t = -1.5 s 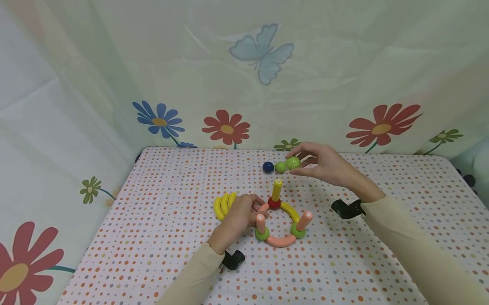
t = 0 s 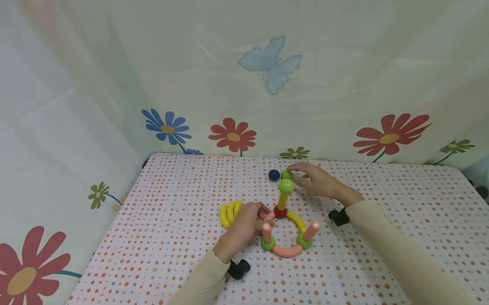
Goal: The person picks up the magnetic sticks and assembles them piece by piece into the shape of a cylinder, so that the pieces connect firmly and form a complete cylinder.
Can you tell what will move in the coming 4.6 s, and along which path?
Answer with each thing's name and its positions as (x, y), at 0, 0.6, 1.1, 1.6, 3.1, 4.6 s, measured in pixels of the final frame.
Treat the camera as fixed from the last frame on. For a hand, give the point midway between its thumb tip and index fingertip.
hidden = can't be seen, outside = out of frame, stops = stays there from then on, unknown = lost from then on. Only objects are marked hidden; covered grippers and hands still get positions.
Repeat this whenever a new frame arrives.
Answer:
green magnetic ball: (287, 175) (291, 180) (294, 192) (314, 193) (317, 220) (317, 220)
dark blue magnetic ball: (274, 175) (274, 175) (274, 175) (274, 175) (274, 175) (256, 193)
left hand: (283, 220) (283, 220) (283, 220) (283, 219) (283, 220) (274, 199)
right hand: (300, 176) (300, 184) (301, 196) (320, 197) (315, 241) (309, 242)

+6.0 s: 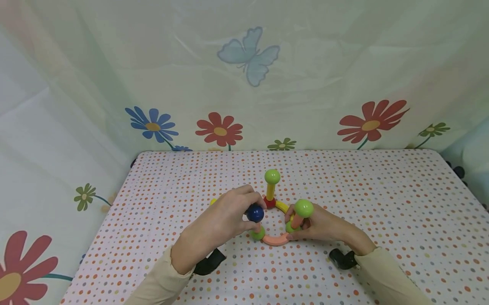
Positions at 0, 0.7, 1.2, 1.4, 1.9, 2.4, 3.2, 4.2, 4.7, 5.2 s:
curved yellow magnetic stick: (229, 205) (229, 205) (241, 210) (241, 207) (251, 188) (255, 186) (258, 180) (255, 187) stops
left hand: (274, 221) (247, 195) (253, 213) (254, 209) (266, 187) (271, 185) (267, 181) (257, 197) (268, 231) (273, 226)
right hand: (297, 229) (297, 229) (297, 229) (306, 217) (281, 181) (281, 182) (263, 220) (320, 172) (283, 202) (278, 205)

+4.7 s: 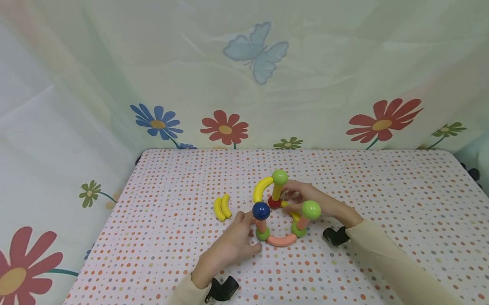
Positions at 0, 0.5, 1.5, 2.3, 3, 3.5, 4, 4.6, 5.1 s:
green magnetic ball: (280, 177) (282, 177) (316, 204) (311, 211) stops
green magnetic ball: (311, 210) (312, 213) (272, 214) (263, 210) stops
dark blue magnetic ball: (261, 211) (261, 209) (283, 175) stops
curved yellow magnetic stick: (261, 186) (262, 186) (307, 181) (307, 187) stops
curved yellow magnetic stick: (225, 205) (225, 205) (225, 205) (232, 204) (236, 203) (241, 195) (263, 183) stops
left hand: (273, 232) (278, 227) (288, 201) (262, 190) (246, 203) (255, 192) (281, 180) (278, 177) (276, 179)
right hand: (289, 202) (283, 205) (310, 223) (303, 173) (293, 180) (293, 180) (293, 180) (294, 177) (270, 218)

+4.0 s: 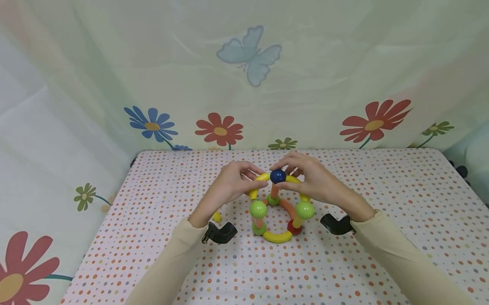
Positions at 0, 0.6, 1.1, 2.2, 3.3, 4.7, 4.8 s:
green magnetic ball: (305, 210) (305, 210) (305, 210) (305, 210) (283, 225) (256, 210) (256, 210)
green magnetic ball: (258, 209) (258, 209) (258, 209) (257, 207) (259, 187) (274, 175) (273, 176)
dark blue magnetic ball: (278, 176) (278, 176) (278, 176) (278, 176) (302, 190) (301, 207) (301, 207)
curved yellow magnetic stick: (299, 186) (299, 186) (299, 186) (299, 186) (304, 213) (278, 222) (278, 222)
curved yellow magnetic stick: (257, 183) (256, 184) (256, 184) (259, 183) (280, 178) (295, 183) (295, 183)
left hand: (275, 180) (272, 178) (270, 179) (259, 209) (273, 208) (227, 204) (229, 205)
right hand: (288, 180) (287, 177) (265, 218) (304, 184) (300, 214) (283, 178) (283, 179)

